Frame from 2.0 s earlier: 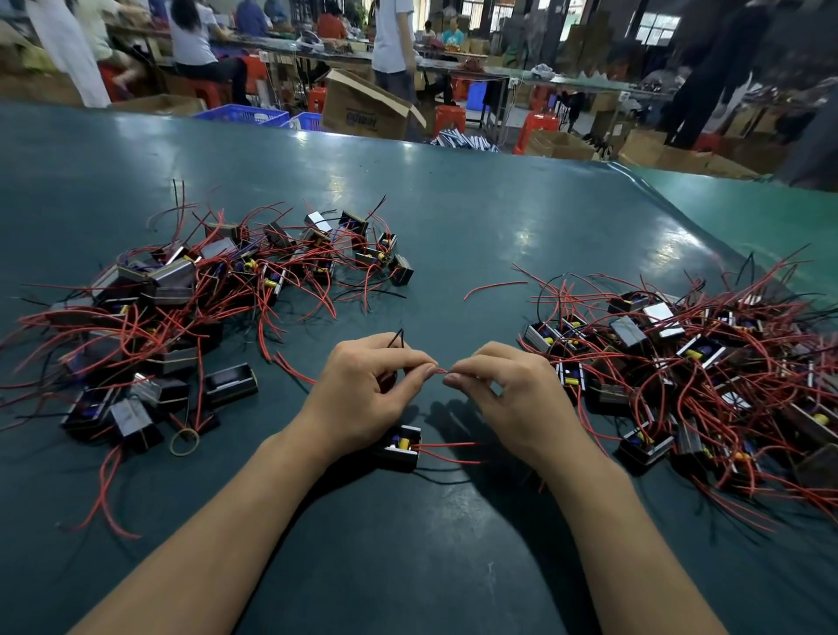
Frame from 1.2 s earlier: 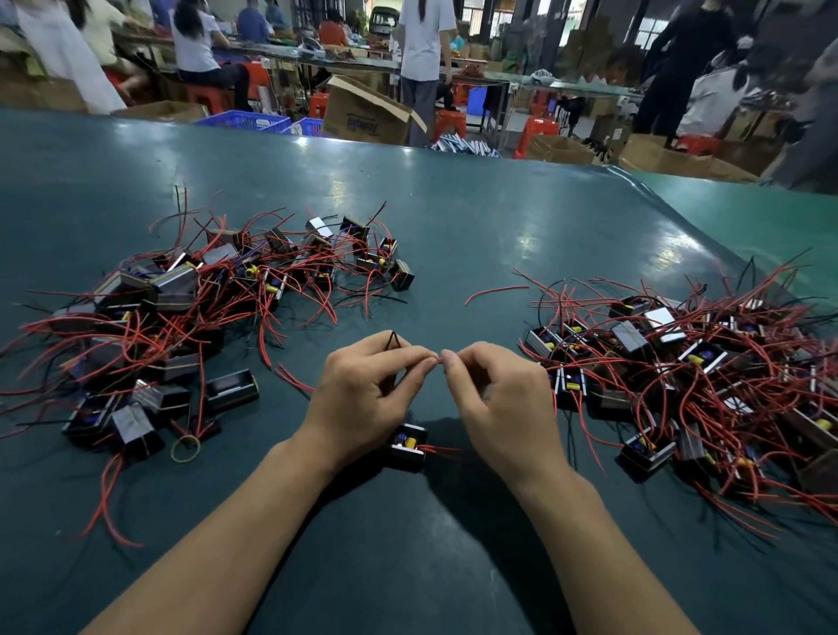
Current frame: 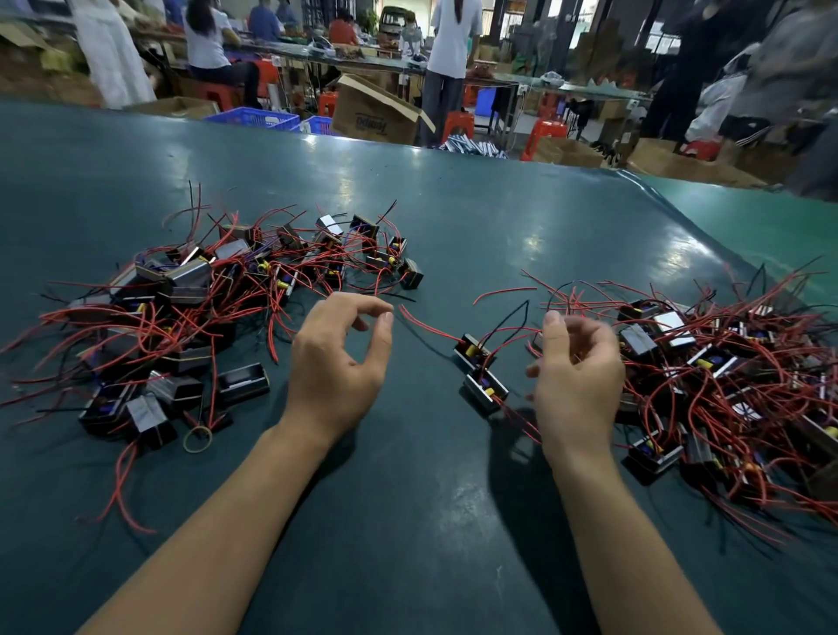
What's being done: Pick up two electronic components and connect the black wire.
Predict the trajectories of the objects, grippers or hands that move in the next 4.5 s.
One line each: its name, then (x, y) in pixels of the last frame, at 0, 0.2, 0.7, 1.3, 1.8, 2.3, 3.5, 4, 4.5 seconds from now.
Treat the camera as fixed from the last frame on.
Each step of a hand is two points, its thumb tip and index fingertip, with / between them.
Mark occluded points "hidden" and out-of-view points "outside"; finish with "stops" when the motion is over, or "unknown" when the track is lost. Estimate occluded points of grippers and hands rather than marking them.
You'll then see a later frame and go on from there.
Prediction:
black component with red and black wires: (484, 390) (494, 391) (522, 393) (562, 397) stops
black component with red and black wires: (473, 354) (541, 355) stops
black component with long red wires: hidden hidden hidden hidden hidden (424, 377) (479, 367) (471, 363) (458, 377)
black component with red and black wires: (410, 275) (410, 275) (410, 275) (410, 275) (410, 275) (410, 275) (422, 289) (407, 244) (400, 392)
left hand: (383, 316)/(387, 312) (387, 324)/(393, 315) (361, 326)/(361, 315) (285, 337)/(267, 319) (313, 316)/(313, 292) (419, 347)/(423, 364) (438, 287)/(412, 273) (407, 268)/(407, 219) (369, 376)/(388, 369)
right hand: (556, 309)/(553, 327) (409, 373)/(409, 359) (488, 327)/(502, 323) (448, 361)/(441, 368) (447, 363)/(440, 370) (428, 381)/(421, 358) (486, 337)/(482, 358) (492, 335)/(485, 357) (479, 399)/(442, 378)

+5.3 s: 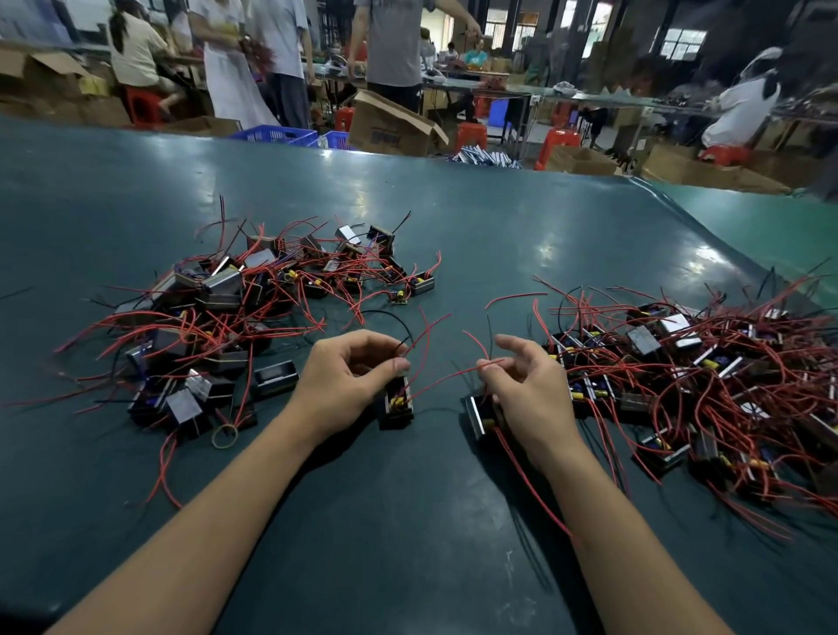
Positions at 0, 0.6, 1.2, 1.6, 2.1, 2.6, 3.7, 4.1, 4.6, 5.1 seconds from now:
black component with long red wires: (481, 416) (473, 436) (438, 448) (430, 455) (423, 455) (422, 457) (420, 461) stops
black component with red and black wires: (397, 402) (403, 432) (394, 452) (395, 444) hidden hidden (380, 457) (378, 459) stops
left hand: (404, 366)/(404, 352) (416, 347)/(424, 352) (438, 363)/(438, 364) (440, 364)/(437, 366) (439, 369)/(426, 376) (439, 374)/(426, 383) (427, 363)/(429, 372) (432, 365)/(435, 372) (438, 371)/(444, 371) (430, 373)/(437, 370)
right hand: (480, 364)/(489, 340) (475, 364)/(474, 346) (454, 355)/(456, 353) (454, 349)/(449, 348) (453, 355)/(456, 360) (461, 353)/(469, 365) (464, 353)/(468, 362) (450, 359)/(452, 363) stops

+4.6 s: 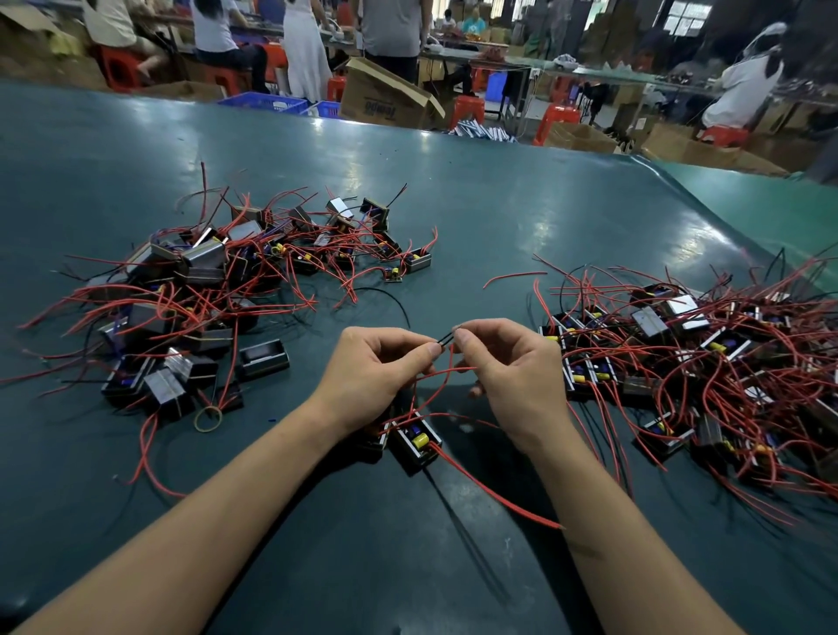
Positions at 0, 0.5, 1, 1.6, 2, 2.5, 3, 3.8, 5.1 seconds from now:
right hand: (457, 334)/(455, 335) (456, 338)/(458, 340) (454, 342)/(456, 365) (459, 352)/(462, 370) (451, 350)/(463, 340) (456, 334)/(457, 358) (451, 333)/(469, 371) (456, 332)/(455, 338) (457, 341)/(467, 376)

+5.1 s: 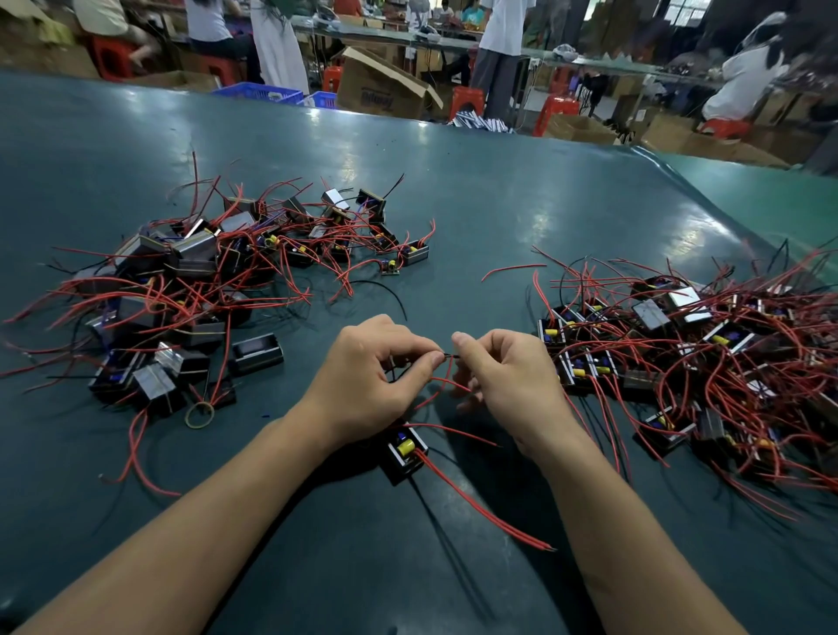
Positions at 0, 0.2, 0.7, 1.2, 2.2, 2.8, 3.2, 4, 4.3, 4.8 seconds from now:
black component with long red wires: (402, 452) (404, 442) (401, 424) (402, 422) (389, 425) (397, 421) stops
left hand: (437, 354)/(443, 358) (429, 339)/(437, 342) (417, 325)/(385, 316) (415, 331)/(423, 324) (436, 343)/(443, 344) (428, 315)/(449, 330) (417, 314)/(415, 322) (424, 331)/(426, 335) stops
right hand: (454, 335)/(465, 370) (455, 313)/(456, 359) (424, 348)/(429, 339) (444, 331)/(446, 333) (455, 331)/(459, 334) (463, 329)/(465, 331) (460, 330)/(462, 333) (449, 342)/(450, 342) stops

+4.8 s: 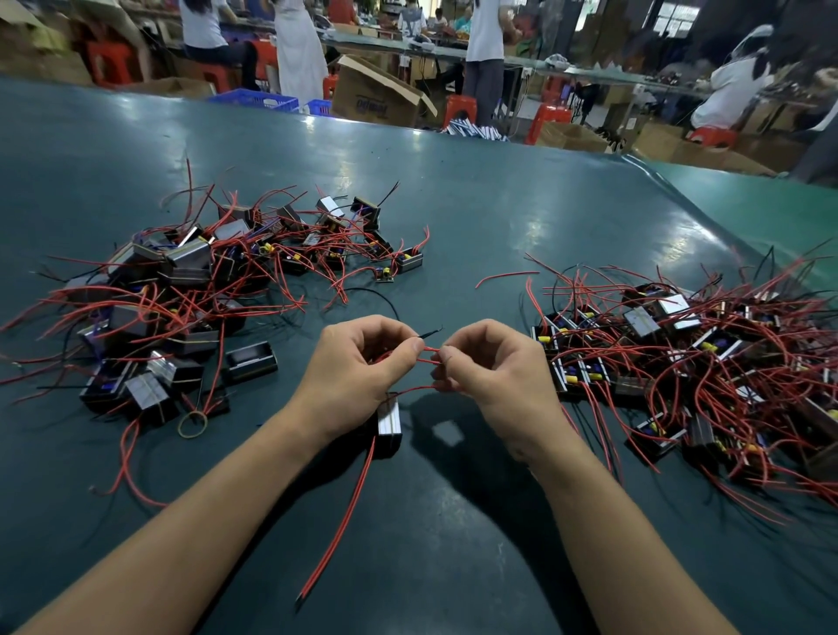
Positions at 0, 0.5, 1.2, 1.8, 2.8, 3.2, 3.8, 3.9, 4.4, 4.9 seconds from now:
left hand: (421, 344)/(423, 347) (425, 348)/(427, 352) (423, 343)/(423, 345) (420, 340)/(420, 340) (424, 352)/(427, 350) (432, 362)/(435, 361) (431, 364)/(434, 363) (428, 360)/(431, 359) (421, 346)/(425, 348) (417, 343)/(421, 344)
right hand: (441, 353)/(447, 354) (442, 355)/(437, 352) (439, 341)/(447, 345) (448, 342)/(450, 347) (448, 357)/(440, 364) (455, 351)/(465, 367) (445, 341)/(460, 375) (445, 339)/(467, 372) (447, 343)/(449, 342) (442, 341)/(448, 350)

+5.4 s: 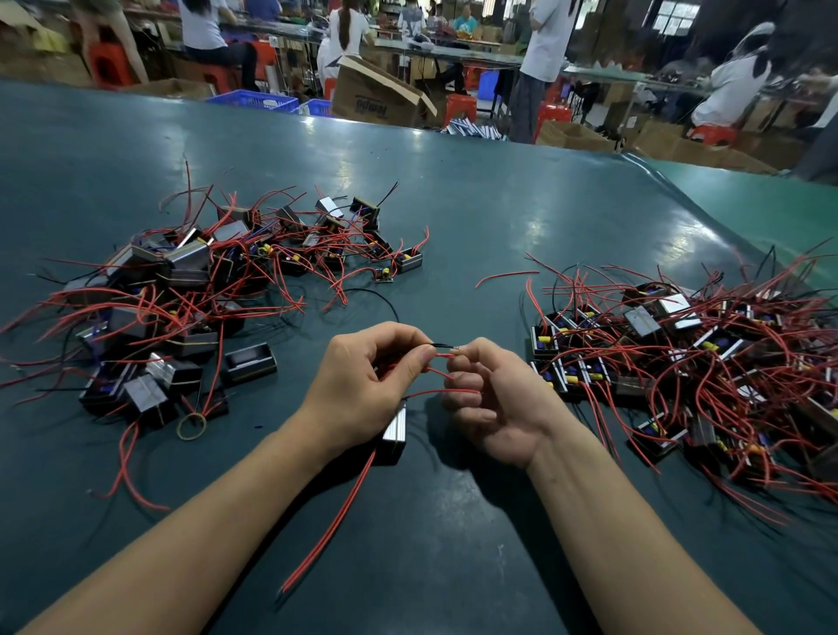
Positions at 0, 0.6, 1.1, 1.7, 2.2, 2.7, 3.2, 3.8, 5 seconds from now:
black component with long red wires: (393, 433) (387, 422) (397, 434) (466, 387) (529, 371) stops
black component with red and black wires: hidden hidden hidden (442, 341) (520, 337) stops
left hand: (428, 352)/(433, 353) (414, 336)/(417, 336) (434, 349)/(437, 349) (374, 304)/(384, 313) (363, 299)/(375, 305) (351, 309)/(354, 301) (291, 311)/(263, 289) (304, 335)/(292, 301) (386, 375)/(423, 324)
right hand: (447, 353)/(464, 366) (431, 347)/(431, 362) (453, 348)/(464, 360) (542, 307)/(525, 322) (504, 306)/(544, 265) (470, 306)/(480, 307) (437, 333)/(424, 353) (431, 336)/(419, 356) (421, 353)/(424, 329)

